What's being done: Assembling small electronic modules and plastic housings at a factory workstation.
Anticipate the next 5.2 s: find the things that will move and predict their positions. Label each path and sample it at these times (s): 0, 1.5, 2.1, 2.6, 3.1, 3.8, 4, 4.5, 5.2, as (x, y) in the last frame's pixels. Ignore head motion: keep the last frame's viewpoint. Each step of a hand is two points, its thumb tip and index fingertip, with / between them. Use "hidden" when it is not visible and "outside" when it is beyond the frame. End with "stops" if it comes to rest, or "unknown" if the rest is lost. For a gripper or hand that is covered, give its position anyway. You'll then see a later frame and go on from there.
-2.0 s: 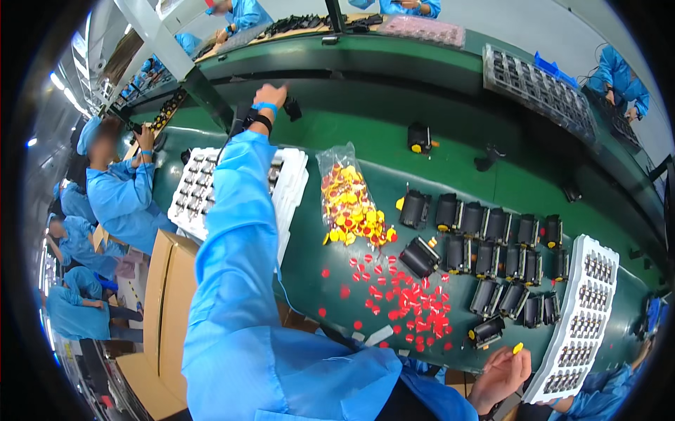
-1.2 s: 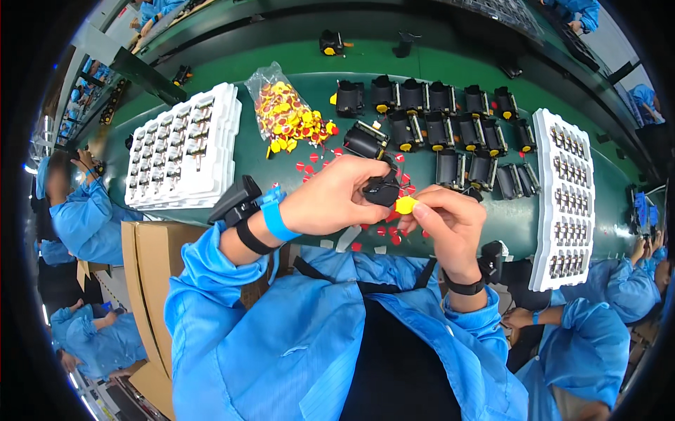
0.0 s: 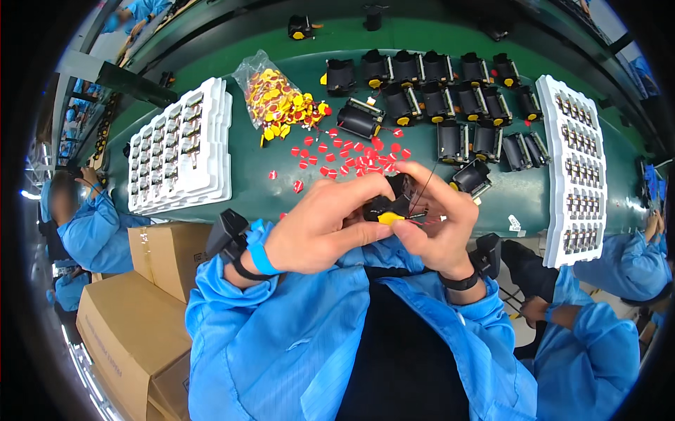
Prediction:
black plastic housing: (388, 202) (392, 172) (392, 172) (392, 172) (409, 186) (412, 199) (409, 199) (398, 188) (414, 185)
metal printer module: hidden (201, 133) (199, 146) (395, 237) (453, 206) (428, 198) (424, 195) (422, 195) (441, 182)
left hand: (385, 233)/(385, 206) (206, 148)/(203, 135) (215, 174)/(212, 154) (376, 262)/(391, 244) (384, 212)/(409, 155) (382, 225)/(412, 162) (378, 224)/(409, 161) (393, 222)/(400, 148) (405, 195)/(409, 158)
right hand: (391, 225)/(402, 164) (434, 205)/(431, 194) (399, 231)/(395, 199) (407, 274)/(404, 220) (444, 244)/(472, 186) (439, 235)/(434, 193) (437, 231)/(429, 188) (419, 238)/(414, 170) (431, 197)/(432, 187)

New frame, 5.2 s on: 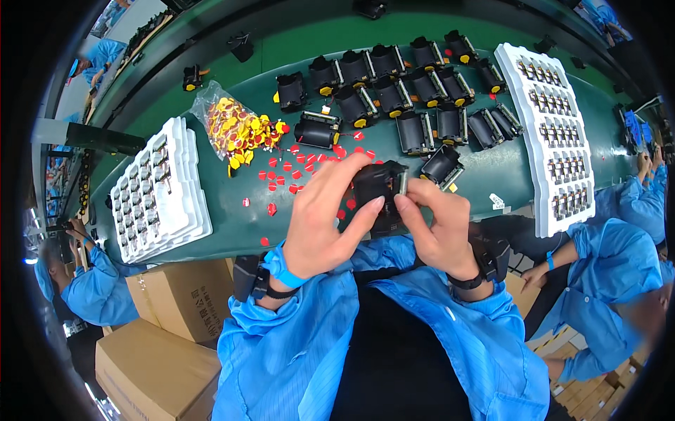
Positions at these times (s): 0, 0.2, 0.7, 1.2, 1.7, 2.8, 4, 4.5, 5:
black plastic housing: (377, 192) (375, 197) (376, 208) (407, 68) (415, 18) (325, 14) stops
black plastic housing: (241, 46) (241, 46) (241, 46) (241, 46) (241, 46) (241, 46) (241, 46) (191, 70) (278, 148)
yellow disc: hidden hidden hidden hidden (419, 26) (337, 22) stops
yellow disc: hidden hidden hidden hidden hidden (337, 190) (421, 198) (438, 180) (362, 184)
metal printer module: (402, 184) (399, 191) (399, 200) hidden hidden (344, 8) stops
left hand: (370, 202)/(367, 164) (374, 199)/(373, 170) (377, 213)/(383, 178) (349, 173)/(299, 115) (211, 197)/(208, 199) (320, 201)/(314, 189) (292, 214)/(287, 204) (201, 69)/(191, 64) (312, 177)/(294, 154)
right hand: (399, 198)/(398, 188) (398, 208)/(394, 189) (397, 211)/(397, 193) (405, 63)/(429, 78) (414, 11)/(429, 8) (350, 188)/(352, 211) (436, 194)/(427, 211) (452, 177)/(442, 189) (374, 183)/(370, 189)

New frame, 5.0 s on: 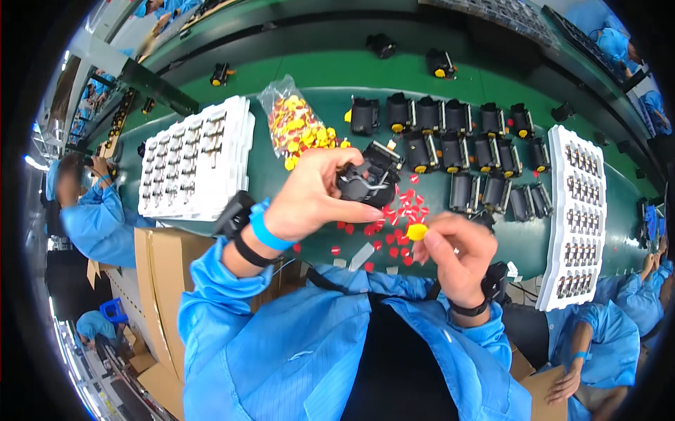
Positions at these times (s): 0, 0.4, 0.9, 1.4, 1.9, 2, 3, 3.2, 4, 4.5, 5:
black plastic housing: (366, 183) (394, 218) (394, 220) (400, 227) (390, 232) (394, 216) (348, 233) (348, 233) (404, 247) (398, 254) (397, 252)
yellow disc: (417, 232) (394, 233) (399, 234) (404, 242) hidden hidden hidden hidden hidden hidden hidden
metal printer module: hidden hidden hidden hidden hidden hidden (256, 235) (340, 283) (429, 255) (428, 255) (416, 261)
left hand: (376, 211)/(365, 185) (394, 237)/(395, 219) (395, 245)/(393, 224) (397, 251)/(400, 232) (390, 259)/(394, 248) (387, 257)/(394, 242) (276, 260)/(277, 246) (347, 298)/(352, 292) (386, 269)/(411, 221) (390, 277)/(410, 219) (396, 281)/(408, 220)
right hand: (428, 234)/(422, 238) (404, 238)/(407, 235) (408, 237)/(409, 238) (397, 247)/(418, 183) (407, 253)/(399, 224) (415, 241)/(400, 224) (353, 294)/(343, 243) (367, 307)/(345, 251) (427, 282)/(434, 224) (426, 284)/(424, 235) (419, 293)/(411, 252)

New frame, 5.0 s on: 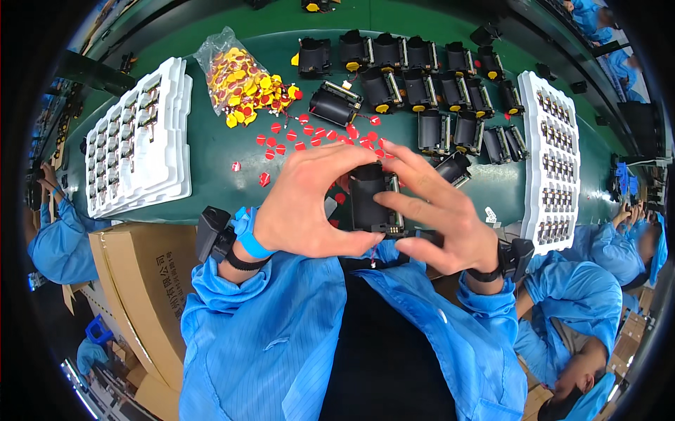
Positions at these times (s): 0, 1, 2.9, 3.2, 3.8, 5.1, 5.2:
black plastic housing: (371, 198) (383, 201) outside stops
yellow disc: hidden hidden hidden hidden (217, 130) (497, 197) (501, 197)
metal printer module: (394, 208) (412, 194) outside stops
left hand: (370, 236)/(378, 161) (377, 198)/(388, 163) (183, 120)/(174, 117) (201, 127)/(191, 128) (219, 136)/(214, 139) (385, 146)/(377, 140) (384, 152)/(376, 143)
right hand: (399, 248)/(384, 199) (403, 206)/(404, 194) (407, 95)/(409, 95) (424, 212)/(425, 208) (392, 210)/(392, 205) (507, 199)/(493, 211) (511, 199)/(497, 210)

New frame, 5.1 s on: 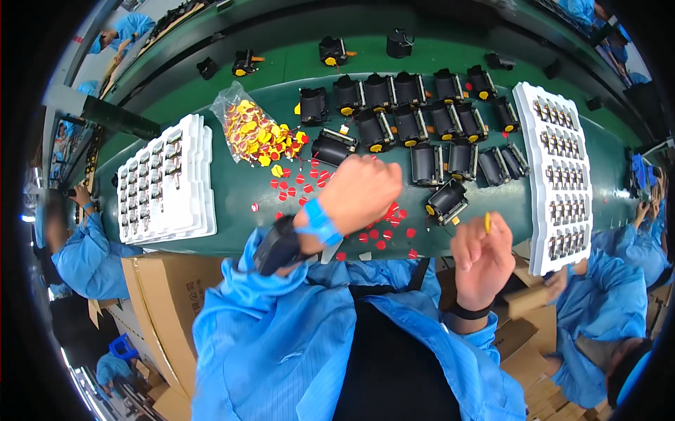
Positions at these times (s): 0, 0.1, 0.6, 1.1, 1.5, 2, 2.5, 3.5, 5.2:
black plastic housing: (208, 68) (208, 68) (204, 69) (318, 144) (348, 217) (350, 223) (359, 234) (353, 214) (376, 232)
yellow disc: (487, 222) (493, 221) (483, 219) (378, 214) (355, 234) (357, 243) (354, 254) hidden hidden
metal printer module: hidden hidden hidden hidden hidden hidden hidden (166, 187) (408, 235)
left hand: (386, 183)/(378, 179) (388, 188)/(380, 180) (205, 70)/(199, 63) (315, 158)/(314, 157) (350, 251)/(353, 225) (357, 257)/(353, 243) (350, 260)/(350, 246) (163, 192)/(163, 181) (357, 258)/(379, 207)
right hand: (498, 223)/(484, 236) (504, 222)/(491, 235) (495, 219)/(483, 231) (390, 214)/(386, 220) (367, 235)/(370, 233) (363, 241)/(362, 210) (363, 259)/(365, 205) (397, 249)/(394, 245) (406, 261)/(410, 227)

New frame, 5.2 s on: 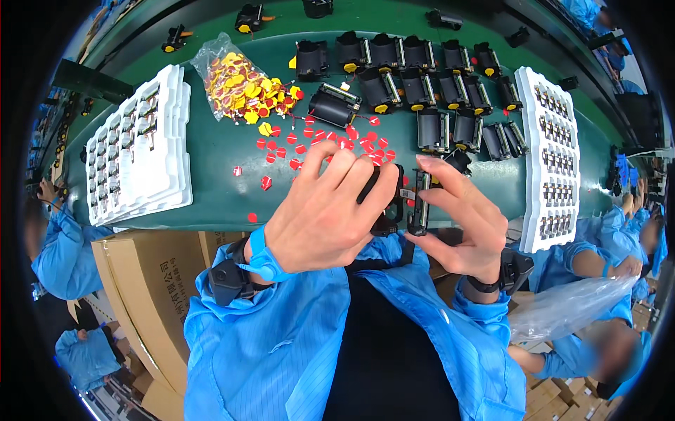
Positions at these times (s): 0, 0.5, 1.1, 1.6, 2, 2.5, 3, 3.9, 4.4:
black plastic housing: (384, 198) (383, 205) (376, 203) (400, 201) (395, 206) (393, 223) (393, 225) (342, 7) outside
yellow disc: hidden hidden hidden hidden hidden hidden hidden (347, 17) (292, 4)
metal printer module: (420, 202) (415, 203) (399, 207) (434, 195) (429, 202) (431, 238) (432, 232) (333, 33) outside
left hand: (358, 228)/(390, 169) (380, 239)/(386, 164) (379, 236)/(382, 165) (403, 228)/(406, 172) (396, 203)/(398, 172) (379, 222)/(386, 190) (379, 231)/(400, 196) (207, 223)/(201, 216) (180, 179)/(155, 166)
right hand: (414, 231)/(425, 193) (406, 243)/(410, 201) (379, 265)/(388, 183) (413, 199)/(411, 172) (411, 216)/(414, 178) (406, 239)/(415, 233) (403, 236)/(414, 242) outside (430, 110)/(439, 106)

